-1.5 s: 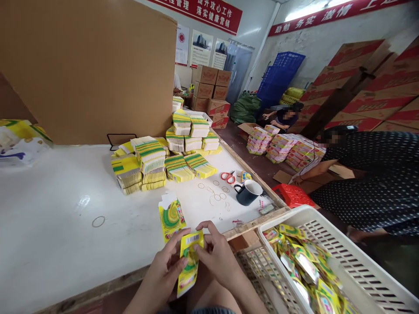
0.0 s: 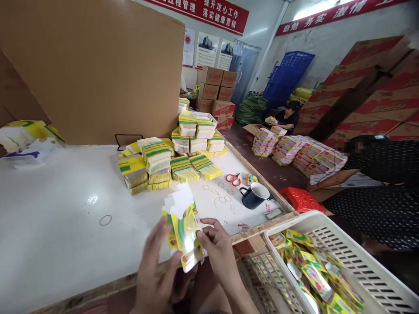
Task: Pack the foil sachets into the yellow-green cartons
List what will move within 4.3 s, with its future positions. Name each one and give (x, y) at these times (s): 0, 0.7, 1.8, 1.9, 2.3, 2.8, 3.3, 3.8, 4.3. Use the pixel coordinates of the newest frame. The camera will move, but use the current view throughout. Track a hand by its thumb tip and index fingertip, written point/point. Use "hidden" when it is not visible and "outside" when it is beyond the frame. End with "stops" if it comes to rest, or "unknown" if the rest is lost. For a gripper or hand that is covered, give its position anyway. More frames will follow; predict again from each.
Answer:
yellow-green carton: (187, 232) (187, 253) (201, 270) (202, 270) (198, 262) (201, 265) (321, 257) hidden hidden
yellow-green carton: hidden hidden (177, 219) (177, 219) (177, 219) (177, 219) (177, 220) (187, 246) (187, 249)
left hand: (177, 247)/(172, 224) (183, 237)/(189, 228) (197, 267)/(196, 237) (198, 267)/(194, 231) (196, 260)/(196, 234) (201, 263)/(198, 234) (183, 241)/(185, 229) (181, 242)/(185, 225) (185, 252)/(192, 231)
right hand: (197, 229)/(198, 224) (193, 244)/(192, 248) (208, 240)/(204, 243) (207, 238)/(205, 243) (206, 241)/(199, 233) (203, 239)/(198, 236) (225, 228)/(225, 225) (199, 238)/(199, 236) (192, 246)/(192, 237)

